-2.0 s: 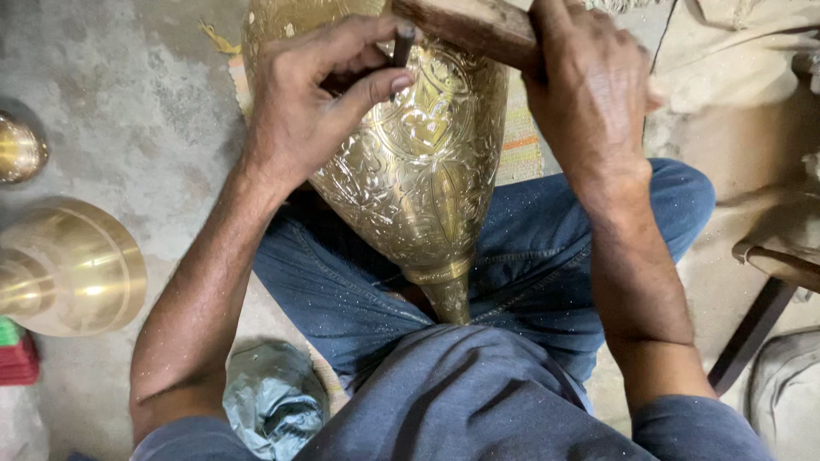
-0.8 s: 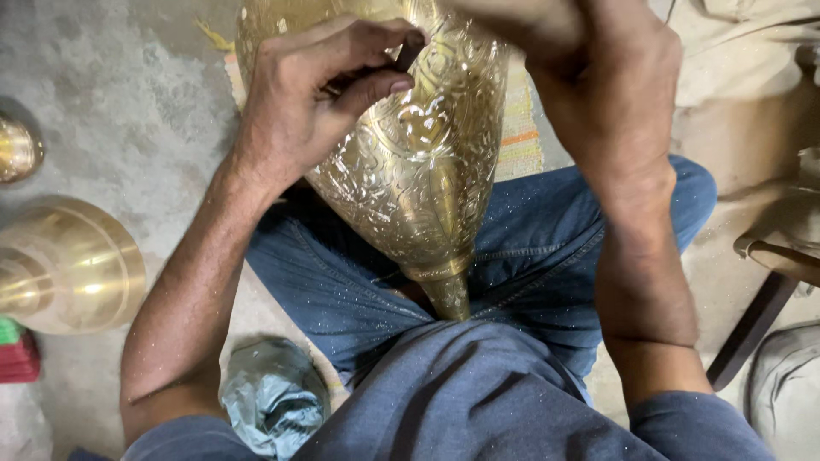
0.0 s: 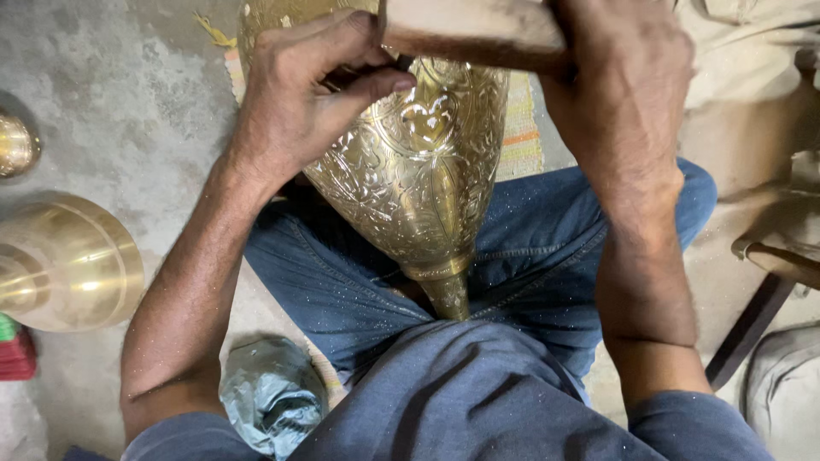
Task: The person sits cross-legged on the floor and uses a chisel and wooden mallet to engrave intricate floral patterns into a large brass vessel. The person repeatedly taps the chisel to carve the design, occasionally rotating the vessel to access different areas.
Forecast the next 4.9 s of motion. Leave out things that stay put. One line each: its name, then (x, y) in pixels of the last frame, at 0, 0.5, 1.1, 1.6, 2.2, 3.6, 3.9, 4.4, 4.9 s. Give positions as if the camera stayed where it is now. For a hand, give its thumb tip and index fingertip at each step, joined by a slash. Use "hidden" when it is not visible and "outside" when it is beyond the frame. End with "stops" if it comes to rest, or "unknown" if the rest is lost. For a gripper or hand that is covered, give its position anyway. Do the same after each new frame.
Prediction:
small metal chisel: (404, 63) (404, 53) (413, 51) (404, 52) (403, 51) (406, 53) (401, 47) (408, 46) (409, 49)
wooden mallet: (500, 33) (548, 28) (489, 29) (572, 29) (535, 28) (492, 30) (575, 29) (550, 32) (563, 37)
left hand: (409, 83)/(396, 52) (392, 86)/(392, 46) (402, 86)/(400, 42) (397, 76)/(398, 35) (395, 82)/(395, 41) (399, 83)/(401, 42) (396, 75)/(390, 31) (395, 80)/(396, 42) (397, 80)/(398, 40)
right hand: (542, 36)/(562, 14) (563, 54)/(570, 10) (545, 56)/(546, 23) (549, 29)/outside (558, 60)/(566, 10) (542, 53)/(546, 16) (551, 35)/(570, 38) (572, 60)/(578, 23) (556, 57)/(575, 36)

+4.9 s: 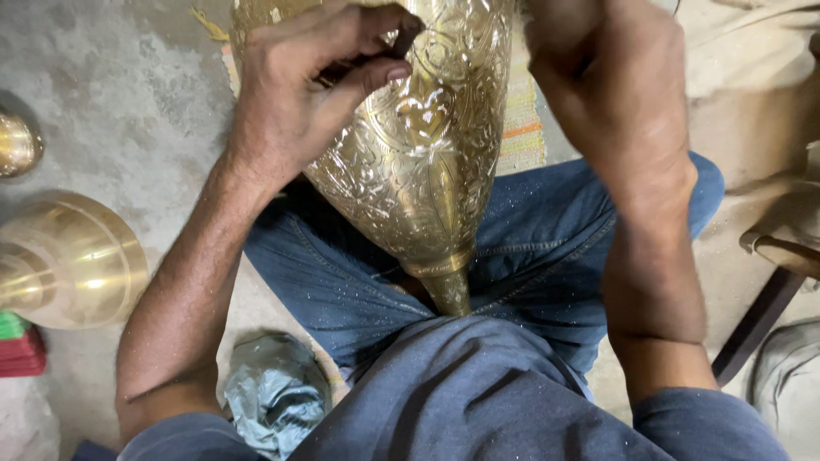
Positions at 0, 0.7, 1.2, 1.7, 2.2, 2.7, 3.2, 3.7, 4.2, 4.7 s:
small metal chisel: (405, 41) (399, 49) (401, 41) (401, 29) (400, 16) (408, 36) (406, 33) (406, 37) (419, 34) (415, 28)
wooden mallet: (564, 26) (499, 26) (528, 5) (505, 26) (496, 3) outside (572, 4) (514, 21) (572, 2) outside
left hand: (393, 73)/(393, 33) (403, 68)/(383, 42) (396, 73)/(387, 33) (400, 73)/(393, 44) (405, 47)/(401, 7) (405, 70)/(402, 32) (403, 62)/(400, 20) (402, 60)/(396, 16) (411, 68)/(415, 16) (409, 67)/(409, 10)
right hand: (557, 47)/(577, 24) (553, 49)/(575, 16) (568, 39)/(589, 29) (547, 37)/outside (533, 37)/(547, 19) (575, 23)/outside (549, 45)/(562, 15) (555, 47)/(577, 10) (570, 28)/outside (568, 34)/outside

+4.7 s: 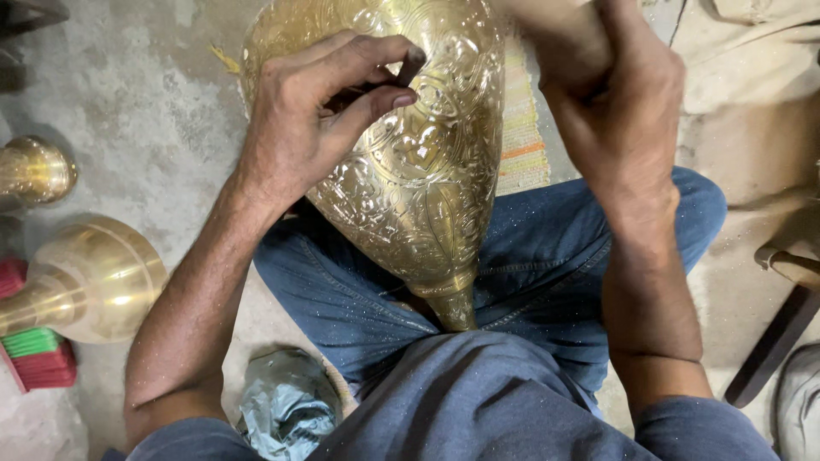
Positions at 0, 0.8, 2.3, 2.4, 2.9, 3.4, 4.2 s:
wooden mallet: (566, 38) (510, 47) (577, 39) (527, 44) (579, 46) (509, 50) (573, 48)
right hand: (559, 68)/(576, 13) (562, 62)/(577, 36) (542, 70)/(565, 38) (558, 56)/(579, 34) (538, 67)/(572, 20) (543, 64)/(571, 51) (537, 74)/(575, 25)

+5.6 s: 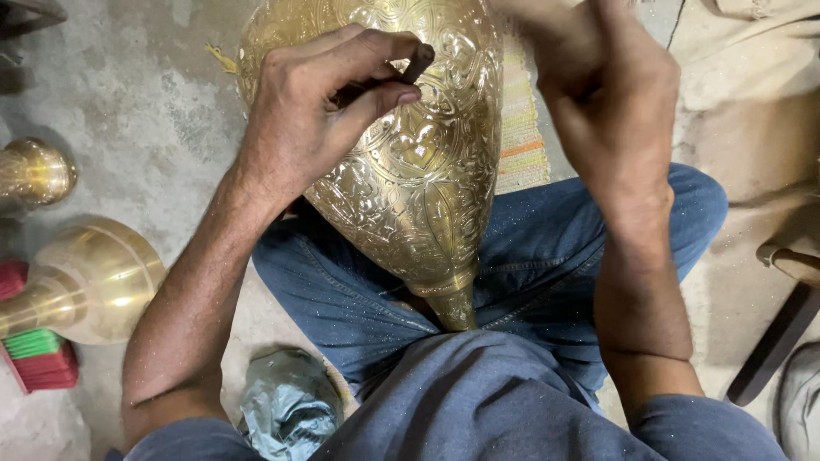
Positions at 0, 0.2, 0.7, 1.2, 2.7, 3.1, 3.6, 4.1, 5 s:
wooden mallet: (564, 36) (529, 39) (575, 44) (507, 46) (518, 34) (577, 34) (507, 46) (533, 35) (580, 49)
left hand: (412, 96)/(413, 57) (412, 97)/(409, 54) (397, 97)/(402, 52) (409, 92)/(395, 54) (411, 93)/(404, 51) (408, 89)/(401, 47) (406, 91)/(400, 43) (404, 91)/(402, 51) (398, 94)/(394, 50)
right hand: (563, 68)/outside (551, 68)/(576, 37) (547, 73)/(570, 39) (548, 62)/(570, 35) (568, 71)/(573, 52) (537, 65)/(563, 68) (555, 66)/(564, 48) (562, 66)/(572, 21) (538, 62)/(578, 43)

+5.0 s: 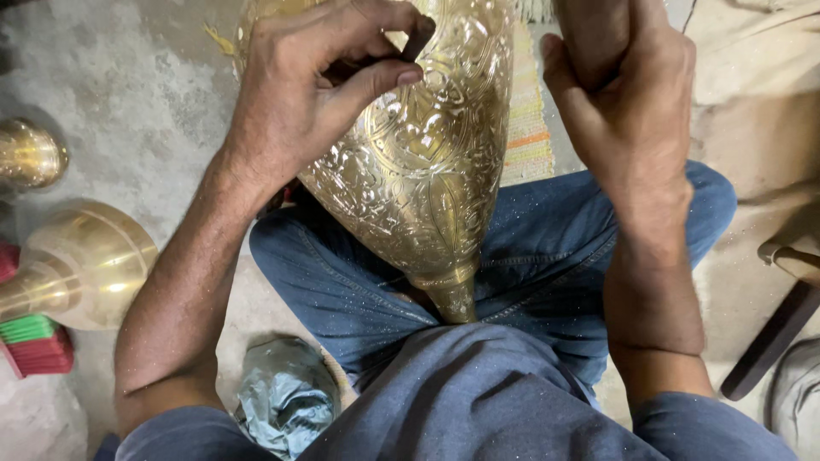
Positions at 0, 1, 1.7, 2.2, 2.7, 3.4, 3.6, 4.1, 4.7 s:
wooden mallet: (594, 36) (496, 26) (525, 28) (524, 24) (597, 27) (573, 25) (534, 14) (536, 3) (600, 23)
right hand: (550, 49)/(593, 29) (538, 56)/(549, 39) (578, 45)/(591, 9) (578, 46)/(598, 13) (561, 43)/(604, 26) (549, 70)/(581, 18) (553, 53)/outside (565, 34)/(585, 27) (551, 31)/(571, 6)

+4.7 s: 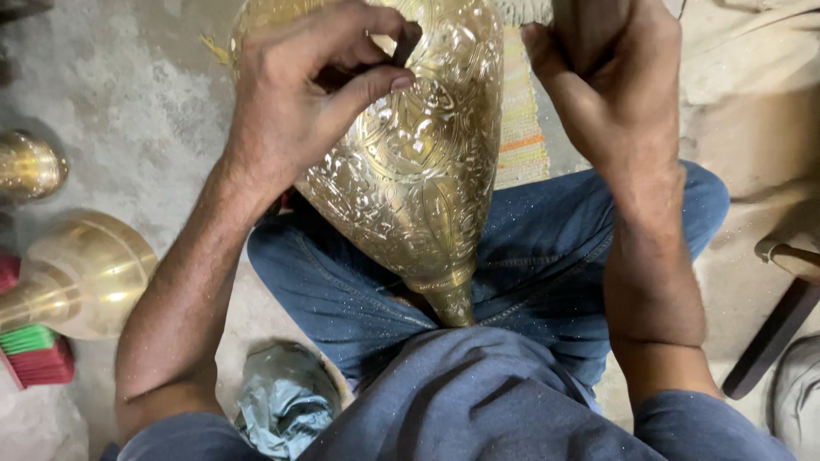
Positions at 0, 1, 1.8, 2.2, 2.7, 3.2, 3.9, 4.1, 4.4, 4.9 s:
small metal chisel: (405, 46) (400, 52) (405, 54) (400, 39) (406, 54) (266, 48) (244, 116) (254, 125) (267, 137) (394, 32)
wooden mallet: (587, 28) (501, 32) (512, 29) (578, 23) (510, 31) (507, 41) (532, 0) (519, 15) (532, 52) (491, 27)
large engraved brass vessel: (392, 125) (392, 125) (392, 125) (392, 125) (392, 125) (392, 125) (377, 128) (375, 126) (378, 122) (383, 133)
left hand: (403, 78)/(392, 35) (407, 72)/(385, 35) (398, 76)/(390, 32) (391, 70)/(385, 26) (406, 76)/(393, 46) (297, 69)/(260, 35) (241, 88)/(250, 92) (291, 103)/(290, 97) (263, 118)/(263, 109) (394, 65)/(381, 23)
right hand: (539, 36)/(558, 12) (554, 47)/(573, 35) (560, 53)/(585, 23) (548, 57)/(582, 55) (554, 51)/(579, 20) (564, 55)/(569, 42) (498, 56)/(522, 33) (479, 70)/(510, 25) (492, 46)/(498, 39) (527, 66)/(535, 24)

